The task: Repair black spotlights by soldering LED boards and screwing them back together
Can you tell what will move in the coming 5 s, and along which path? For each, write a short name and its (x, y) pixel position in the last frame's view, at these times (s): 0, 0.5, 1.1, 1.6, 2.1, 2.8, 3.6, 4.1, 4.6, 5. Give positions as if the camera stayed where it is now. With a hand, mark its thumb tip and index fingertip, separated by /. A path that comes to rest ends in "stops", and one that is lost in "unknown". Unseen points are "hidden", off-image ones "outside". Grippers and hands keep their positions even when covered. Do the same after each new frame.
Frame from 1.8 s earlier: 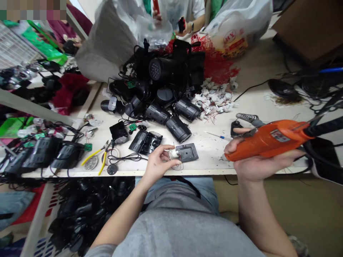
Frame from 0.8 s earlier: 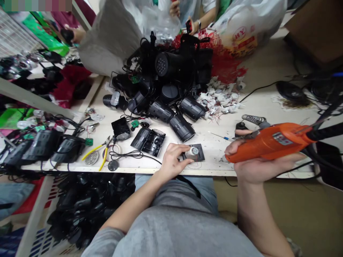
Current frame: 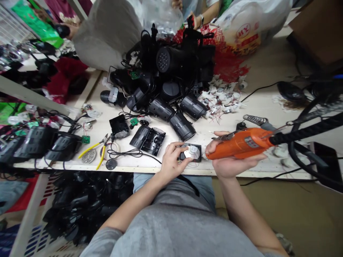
orange electric screwdriver: (241, 144) (264, 143) (241, 140) (235, 136) (230, 147) (197, 133) (216, 134) (244, 126) (245, 105) (251, 92)
left hand: (192, 158)/(188, 149) (195, 156)/(190, 147) (194, 156)/(191, 147) (194, 156)/(191, 147) (190, 153)/(188, 154) (189, 153)/(186, 156) (185, 151)/(183, 152) (184, 154)/(183, 159) (188, 159)/(186, 163) (187, 158)/(186, 162)
right hand: (268, 159)/(213, 136) (308, 167)/(230, 129) (281, 159)/(215, 131) (274, 156)/(212, 133) (286, 171)/(208, 134) (244, 139)/(192, 130) (268, 151)/(197, 128) (274, 136)/(220, 118) (239, 122)/(245, 114) (192, 152)/(188, 146)

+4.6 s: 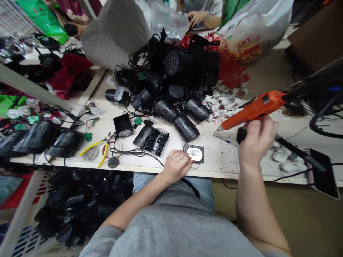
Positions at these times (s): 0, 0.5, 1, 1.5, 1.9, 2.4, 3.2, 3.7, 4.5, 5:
orange electric screwdriver: (253, 110) (259, 98) (259, 98) (259, 98) (259, 98) (259, 98) (259, 98) (260, 94) (274, 168) (274, 156)
small motor with white gearbox: (195, 153) (195, 152) outside hidden hidden hidden hidden hidden hidden hidden
small motor with white gearbox: hidden hidden hidden hidden hidden (205, 160) (192, 152) stops
left hand: (192, 160)/(190, 164) (190, 159)/(190, 163) (191, 158)/(190, 162) (191, 158)/(190, 163) (190, 159)/(189, 164) (189, 158)/(188, 162) (192, 164)/(193, 168) (183, 157)/(181, 162) (190, 165)/(189, 171) (193, 165)/(192, 170)
right hand: (245, 126)/(250, 119) (195, 153)/(192, 147) outside unknown

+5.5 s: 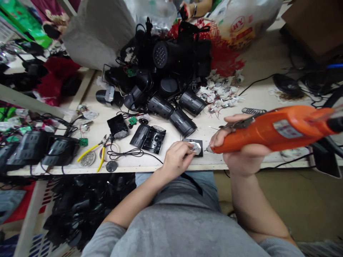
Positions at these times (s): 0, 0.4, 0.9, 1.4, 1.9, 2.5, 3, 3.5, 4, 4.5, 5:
orange electric screwdriver: (271, 131) (261, 122) (255, 125) (241, 124) (285, 127) (262, 134) (223, 125) (218, 125) (210, 119) (247, 104) (258, 89)
left hand: (195, 152)/(192, 156) (196, 149)/(194, 153) (196, 150)/(193, 154) (195, 149)/(193, 152) (196, 149)/(193, 152) (192, 151)/(192, 151) (196, 150)/(193, 143) (195, 150)/(192, 144) (197, 150)/(192, 142) (198, 154)/(192, 140) (182, 154)/(181, 155)
right hand: (281, 151)/(225, 116) (320, 137)/(222, 113) (307, 141)/(214, 120) (301, 140)/(210, 126) (305, 138)/(228, 122) (300, 148)/(216, 124) (267, 136)/(197, 122) (252, 137)/(192, 123) (245, 125)/(188, 122) (292, 112)/(215, 105) (240, 128)/(251, 122)

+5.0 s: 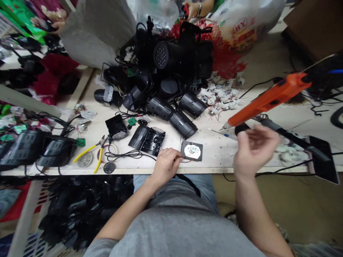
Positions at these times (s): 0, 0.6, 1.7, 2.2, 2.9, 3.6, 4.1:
white gearbox cover plate: (192, 152) (191, 150) (195, 152) (194, 153) hidden hidden (201, 156)
small motor with white gearbox: (192, 151) (191, 149) (195, 151) (194, 152) (196, 155) (198, 151) (201, 156)
left hand: (181, 156)/(181, 157) (193, 157)/(189, 143) (187, 162)/(187, 164) (191, 161)/(186, 160) (190, 164)/(191, 167) (195, 165)/(193, 162) (194, 166)/(193, 167)
right hand: (242, 132)/(253, 127) (193, 150)/(190, 146) (200, 153)/(199, 153) (202, 154)/(200, 155) (198, 147)/(194, 144) (200, 153)/(201, 150) (198, 157)/(204, 153)

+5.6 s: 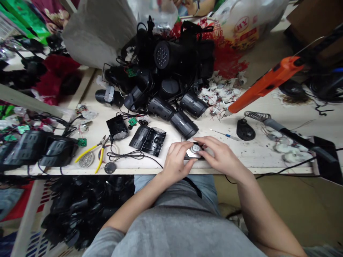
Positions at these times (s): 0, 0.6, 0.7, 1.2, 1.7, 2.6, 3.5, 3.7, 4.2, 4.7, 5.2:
orange electric screwdriver: (264, 85) (264, 95) (270, 110) (262, 135) (253, 135) (251, 134) (228, 131) (227, 133) (219, 134) (205, 131) (198, 124)
left hand: (197, 158)/(195, 144) (198, 152)/(198, 145) (197, 152)/(198, 145) (198, 152)/(197, 145) (198, 151)/(197, 145) (199, 149)/(196, 146) (196, 153)/(195, 147) (196, 153)/(195, 147) (195, 154)/(194, 151) (196, 154)/(195, 147) (198, 154)/(194, 144)
right hand: (200, 149)/(193, 140) (227, 104)/(243, 94) (262, 124)/(243, 97) (291, 150)/(221, 127) (278, 146)/(228, 128) (280, 147)/(226, 126) (266, 144)/(201, 128) (250, 139)/(200, 128) (247, 143)/(195, 133) (235, 135)/(182, 133) (231, 118)/(175, 131)

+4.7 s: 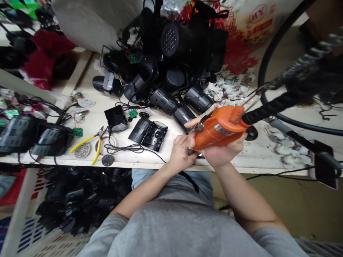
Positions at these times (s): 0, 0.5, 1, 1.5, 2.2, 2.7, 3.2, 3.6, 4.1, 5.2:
orange electric screwdriver: (219, 128) (209, 117) (255, 116) (286, 129) (254, 109) (263, 116) (277, 102) (293, 82) stops
white gearbox cover plate: hidden hidden hidden hidden hidden hidden (197, 150) (196, 148) (194, 146) (174, 137)
small motor with white gearbox: hidden hidden (193, 150) (196, 147) (195, 148) (195, 147) (197, 148) (198, 150) (193, 144) (174, 137)
dark rectangular support block: (203, 150) (203, 150) (203, 150) (203, 150) (203, 150) (203, 150) (203, 150) (204, 152) (197, 153) (188, 149)
left hand: (197, 152)/(196, 144) (199, 151)/(195, 141) (202, 150)/(196, 145) (204, 151)/(199, 143) (205, 151)/(198, 143) (205, 151)/(198, 144) (203, 154)/(200, 141) (200, 151)/(198, 143) (197, 144)/(192, 138) (171, 136)/(177, 125)
right hand: (253, 135)/(188, 129) (253, 115)/(181, 127) (303, 124)/(205, 127) (328, 147)/(227, 130) (289, 109)/(214, 125) (309, 124)/(217, 126) (257, 123)/(262, 108) (197, 157)/(200, 137) (195, 156)/(192, 142) (194, 153)/(194, 138)

